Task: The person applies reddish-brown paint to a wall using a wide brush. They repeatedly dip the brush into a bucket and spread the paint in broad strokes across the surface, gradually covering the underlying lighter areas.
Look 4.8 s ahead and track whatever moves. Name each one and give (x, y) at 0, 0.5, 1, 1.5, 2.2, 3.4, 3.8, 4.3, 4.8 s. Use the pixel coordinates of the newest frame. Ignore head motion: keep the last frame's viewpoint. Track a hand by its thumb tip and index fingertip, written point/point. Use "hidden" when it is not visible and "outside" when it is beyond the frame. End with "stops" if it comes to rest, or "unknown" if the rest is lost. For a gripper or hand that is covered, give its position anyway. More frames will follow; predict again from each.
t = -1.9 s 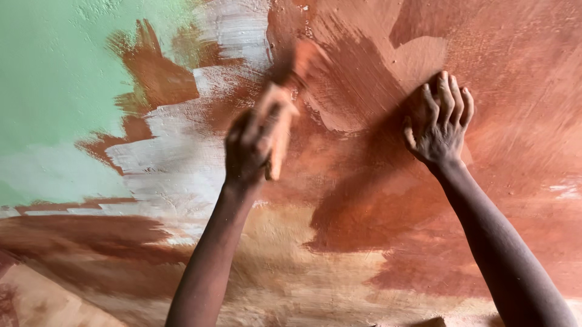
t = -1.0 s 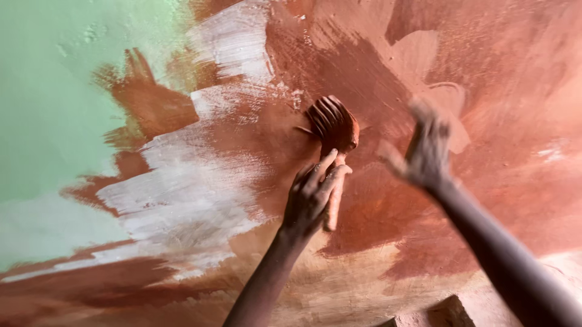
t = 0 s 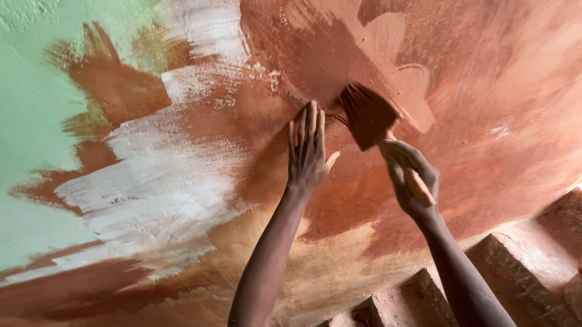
wide paintbrush with wooden handle: (384, 138) (401, 146) (443, 187) (424, 151) (425, 130) (447, 166) (425, 128) (437, 167) (407, 124)
left hand: (339, 156)/(319, 111) (350, 164)/(345, 111) (362, 168)/(361, 109) (353, 159)/(366, 119) (351, 146)/(362, 111) (348, 153)/(360, 115) (353, 157)/(363, 116) (350, 130)/(337, 84) (343, 116)/(326, 78)
right hand: (392, 159)/(393, 143) (407, 167)/(410, 153) (441, 196)/(447, 187) (430, 177)/(432, 165) (428, 157)/(432, 143) (439, 183)/(447, 170) (429, 150)/(436, 135) (426, 178)/(435, 170) (413, 150)/(417, 136)

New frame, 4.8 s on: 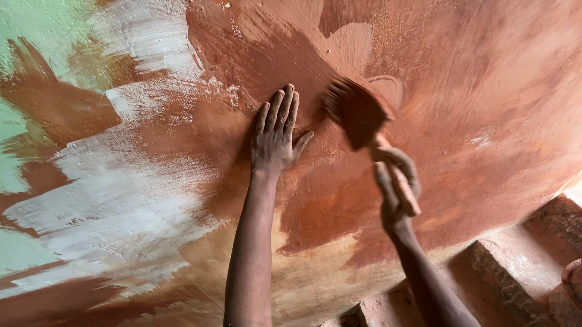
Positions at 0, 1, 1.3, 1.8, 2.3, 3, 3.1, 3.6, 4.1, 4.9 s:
wide paintbrush with wooden handle: (376, 141) (409, 172) (385, 159) (385, 162) (418, 173) (412, 165) (391, 159) (424, 164) (438, 168) (421, 166)
right hand: (382, 167)/(386, 153) (398, 187)/(406, 176) (393, 183)/(397, 170) (388, 185)/(392, 172) (405, 185)/(415, 176) (404, 184)/(412, 172) (397, 181)/(402, 167) (412, 179)/(421, 168) (433, 177)/(441, 167) (409, 178)/(417, 169)

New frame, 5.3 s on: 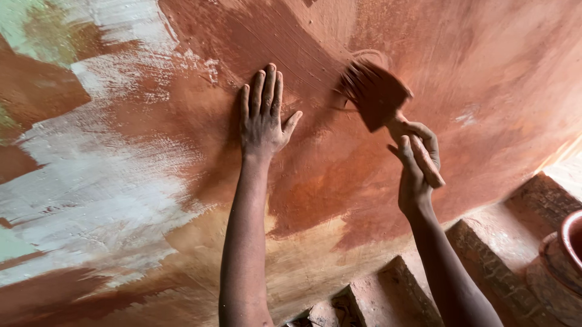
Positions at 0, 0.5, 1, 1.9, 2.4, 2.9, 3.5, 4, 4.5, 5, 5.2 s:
wide paintbrush with wooden handle: (395, 122) (402, 103) (424, 99) (385, 173) (384, 133) (409, 82) (395, 88) (404, 125) (403, 111) (380, 71) (415, 117)
left hand: (302, 112)/(277, 75) (337, 103)/(312, 66) (332, 101)/(313, 68) (331, 101)/(314, 68) (330, 103)/(313, 68) (331, 102)/(315, 67) (332, 102)/(315, 67) (333, 103)/(315, 68) (331, 105)/(313, 71) stops
right hand: (407, 143)/(411, 130) (414, 128)/(418, 113) (406, 136)/(410, 123) (397, 192)/(381, 179) (399, 174)/(381, 158) (413, 118)/(399, 105) (419, 130)/(391, 124) (420, 143)/(392, 134) (422, 133)/(389, 125) (428, 93)/(389, 101) (434, 134)/(399, 131)

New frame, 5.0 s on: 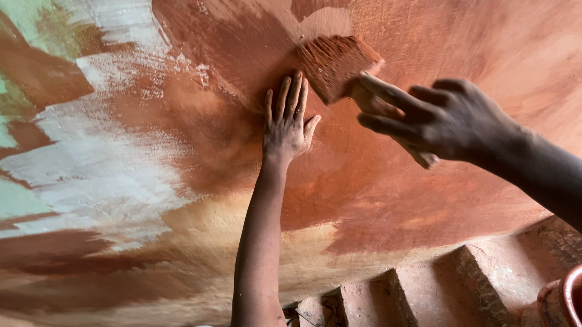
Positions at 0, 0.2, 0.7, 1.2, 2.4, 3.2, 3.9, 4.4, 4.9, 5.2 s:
wide paintbrush with wooden handle: (361, 89) (397, 138) (347, 89) (381, 151) (311, 110) (293, 137) (211, 79) (288, 137) (286, 131) (313, 155)
left hand: (319, 115)/(302, 80) (319, 116)/(302, 81) (318, 115)/(301, 86) (320, 114)/(304, 80) (313, 111)/(301, 90) (295, 149)/(296, 135) (222, 99)/(219, 93) (290, 137)/(293, 130) (286, 138)/(291, 126) (315, 161)/(320, 155)
right hand: (408, 117)/(365, 121) (413, 159)/(379, 150) (397, 118)/(352, 122) (391, 174)/(359, 153) (323, 137)/(309, 92) (349, 97)/(367, 44) (350, 93)/(371, 39) (347, 101)/(363, 39) (352, 110)/(368, 44) (355, 109)/(367, 43)

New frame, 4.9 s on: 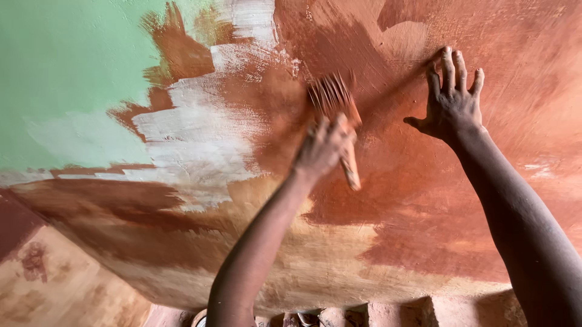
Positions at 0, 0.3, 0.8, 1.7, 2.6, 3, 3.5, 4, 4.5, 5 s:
wide paintbrush with wooden handle: (342, 129) (361, 154) (308, 75) (335, 110) (327, 112) (338, 118) (287, 46) (336, 120) (355, 152) (332, 126)
left hand: (341, 135)/(348, 126) (362, 161)/(367, 156) (309, 92)/(308, 83) (338, 126)/(342, 111) (324, 135)/(337, 124) (335, 136)/(344, 127) (298, 78)/(300, 60) (331, 142)/(345, 134) (349, 167)/(362, 156) (331, 154)/(339, 140)
right hand: (405, 121)/(432, 65) (408, 121)/(431, 64) (407, 120)/(435, 59) (351, 112)/(391, 50) (404, 116)/(414, 61) (403, 117)/(413, 61) (397, 131)/(416, 59) (397, 132)/(417, 60) (397, 128)/(415, 56) (393, 157)/(406, 99)

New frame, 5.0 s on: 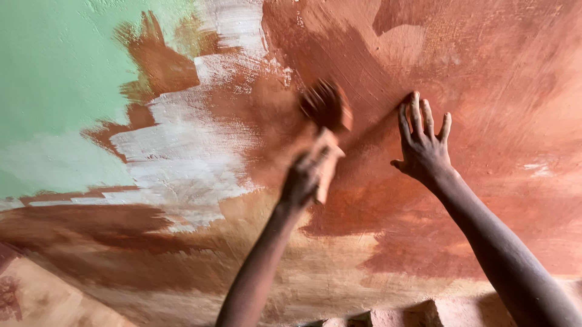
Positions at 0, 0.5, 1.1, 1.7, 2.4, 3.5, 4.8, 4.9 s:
wide paintbrush with wooden handle: (329, 136) (300, 111) (328, 147) (336, 172) (325, 157) (265, 77) (295, 118) (291, 113)
left hand: (329, 164)/(337, 150) (302, 136)/(308, 121) (320, 152)/(329, 142) (324, 161)/(332, 145) (320, 164)/(327, 150) (270, 105)/(274, 90) (311, 168)/(284, 112) (310, 170)/(285, 114)
right hand: (391, 164)/(402, 106) (392, 165)/(397, 108) (389, 164)/(397, 106) (387, 164)/(399, 105) (352, 169)/(369, 120) (350, 163)/(363, 112) (293, 140)/(294, 129) (291, 133)/(293, 124)

